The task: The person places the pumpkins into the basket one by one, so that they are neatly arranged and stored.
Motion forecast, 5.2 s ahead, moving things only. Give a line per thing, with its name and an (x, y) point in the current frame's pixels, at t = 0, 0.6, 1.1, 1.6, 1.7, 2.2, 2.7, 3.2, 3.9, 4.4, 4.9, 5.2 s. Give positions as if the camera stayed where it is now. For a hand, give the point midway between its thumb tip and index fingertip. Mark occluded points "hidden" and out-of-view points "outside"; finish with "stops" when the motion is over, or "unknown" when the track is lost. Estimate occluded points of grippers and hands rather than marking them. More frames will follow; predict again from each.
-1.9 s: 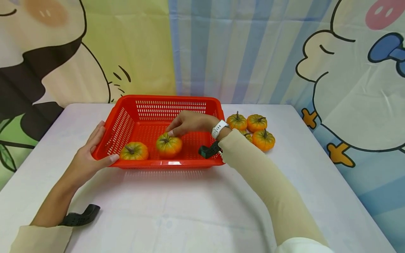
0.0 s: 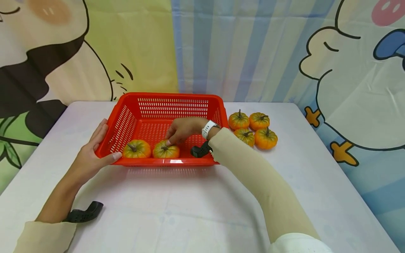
right hand: (165, 145) (161, 140) (159, 131) (165, 120) (167, 119) (176, 119) (184, 119) (197, 119) (220, 118) (235, 121) (252, 120) (263, 118)

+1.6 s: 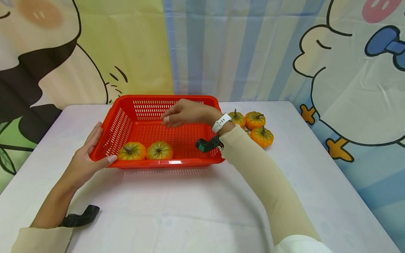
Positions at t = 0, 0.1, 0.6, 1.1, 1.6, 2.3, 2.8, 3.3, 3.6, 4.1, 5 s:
right hand: (161, 121) (162, 121) (171, 120) (179, 120) (192, 119) (215, 118) (230, 121) (247, 119) (258, 117) (270, 116) (276, 127)

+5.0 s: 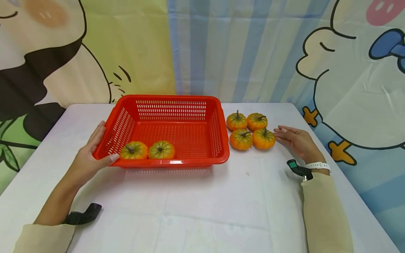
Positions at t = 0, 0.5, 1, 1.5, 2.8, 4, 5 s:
small orange pumpkin: (264, 139) (264, 139) (264, 139) (263, 140) (265, 139) (258, 132) (252, 124)
right hand: (278, 128) (274, 129) (270, 130) (268, 132) (271, 133) (266, 126) (260, 118)

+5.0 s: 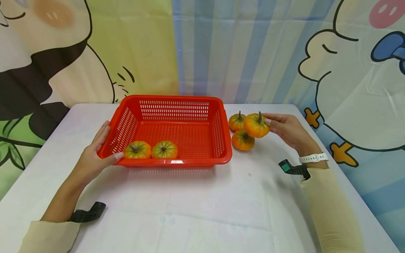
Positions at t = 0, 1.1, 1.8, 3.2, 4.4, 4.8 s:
small orange pumpkin: (256, 125) (238, 123) (222, 124) (204, 135) (193, 140) (193, 144)
right hand: (262, 119) (243, 114) (226, 114) (204, 124) (188, 130) (188, 136)

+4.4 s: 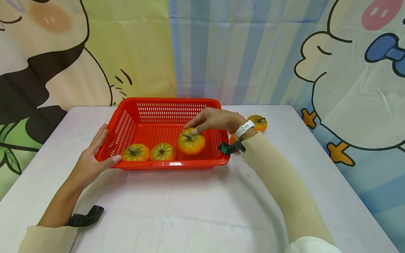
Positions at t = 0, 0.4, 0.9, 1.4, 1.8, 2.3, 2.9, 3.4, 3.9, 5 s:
small orange pumpkin: (191, 142) (192, 146) (194, 150) (192, 148) (192, 151) stops
right hand: (186, 131) (186, 137) (188, 141) (188, 141) (186, 145) (185, 146) (183, 140) (187, 133) (194, 126) (220, 122)

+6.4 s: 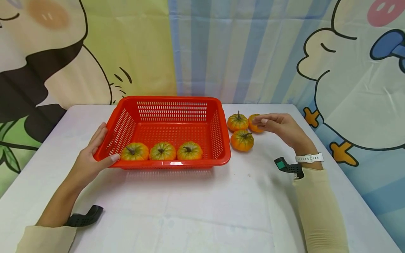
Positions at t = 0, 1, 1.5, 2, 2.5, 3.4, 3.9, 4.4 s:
right hand: (256, 120) (256, 130) (251, 131) (248, 132) stops

